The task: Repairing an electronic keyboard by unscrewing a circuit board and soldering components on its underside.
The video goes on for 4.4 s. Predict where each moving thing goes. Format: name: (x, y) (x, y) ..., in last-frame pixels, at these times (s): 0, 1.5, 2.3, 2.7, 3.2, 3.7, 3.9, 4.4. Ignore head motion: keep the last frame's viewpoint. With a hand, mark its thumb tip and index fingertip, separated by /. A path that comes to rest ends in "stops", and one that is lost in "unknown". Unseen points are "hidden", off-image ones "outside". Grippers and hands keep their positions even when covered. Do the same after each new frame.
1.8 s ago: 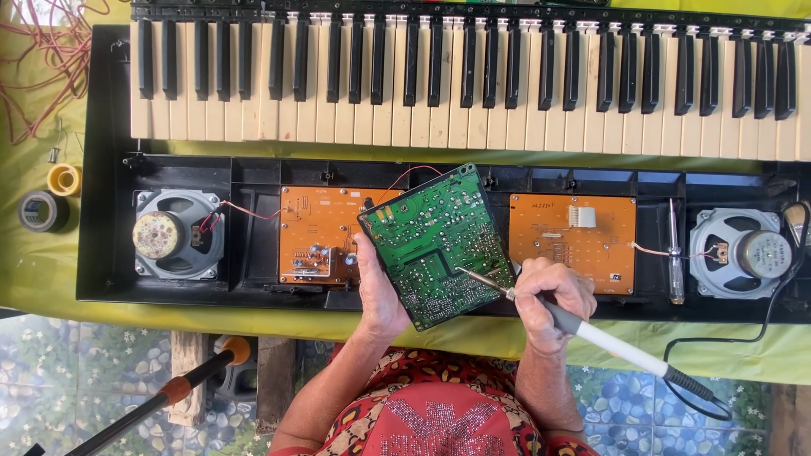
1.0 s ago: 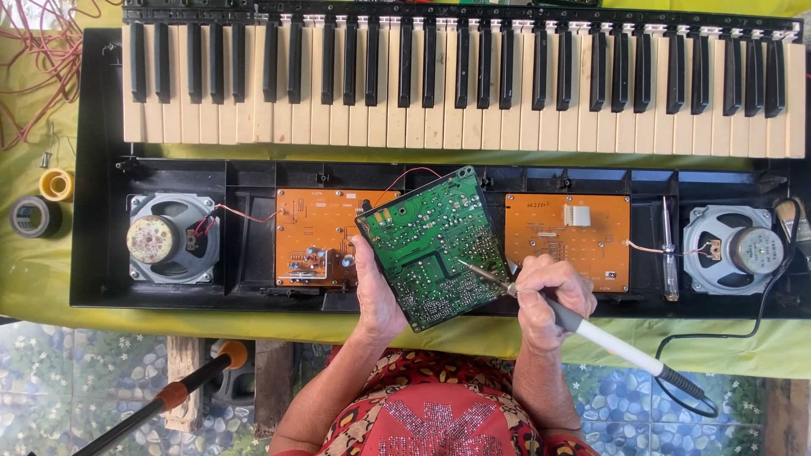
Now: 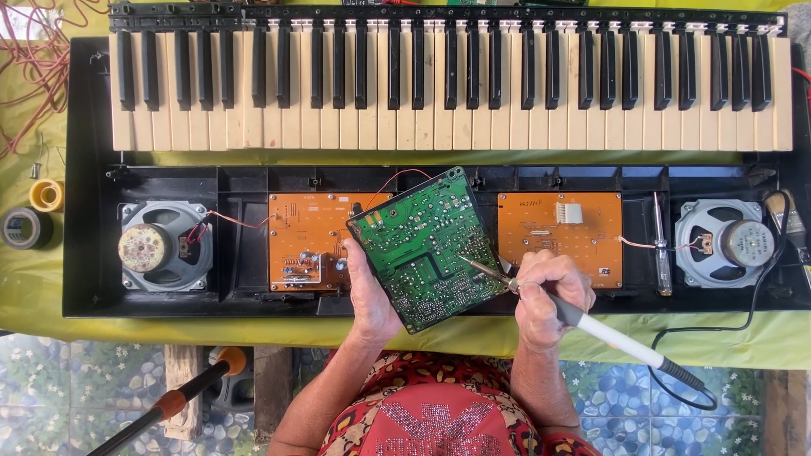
white and gray soldering iron: (580, 319) (571, 317) (562, 318) (568, 318) (573, 318) (577, 320) stops
right hand: (525, 283)/(530, 290) (521, 280)/(524, 284) (504, 280)/(510, 286) (517, 279)/(519, 283) (525, 277)/(525, 281) (532, 279)/(532, 282) stops

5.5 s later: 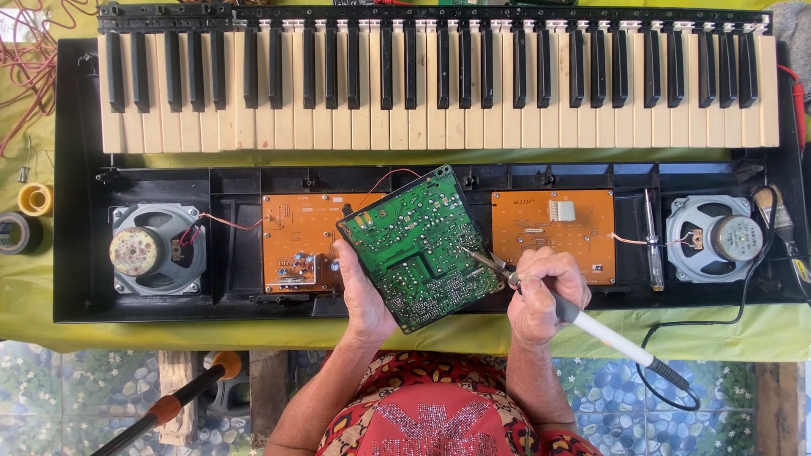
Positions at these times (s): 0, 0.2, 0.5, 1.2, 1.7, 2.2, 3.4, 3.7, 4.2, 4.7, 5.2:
green circuit board: (421, 248) (422, 249) (421, 249) (421, 249) (411, 227) (410, 220) (409, 220) (408, 220) (408, 217) (408, 215) (411, 209)
white and gray soldering iron: (577, 317) (577, 317) (577, 317) (577, 316) (607, 314) (592, 300) stops
left hand: (335, 245)/(375, 218) (337, 245)/(375, 218) (339, 247)/(376, 220) (339, 244)/(377, 217) (316, 236)/(344, 219) (316, 219)/(345, 204) (317, 214)/(347, 202) (317, 212)/(347, 201) (318, 209)/(348, 200) (317, 208)/(348, 200) (322, 193)/(322, 190)
right hand: (531, 279)/(532, 284) (532, 278)/(532, 283) (534, 279)/(534, 283) (532, 275)/(532, 281) (549, 267)/(552, 272) (538, 248)/(538, 259) (546, 248)/(545, 255) (546, 249)/(545, 257) (543, 250)/(543, 257) (545, 251)/(544, 259) (548, 251)/(549, 251)

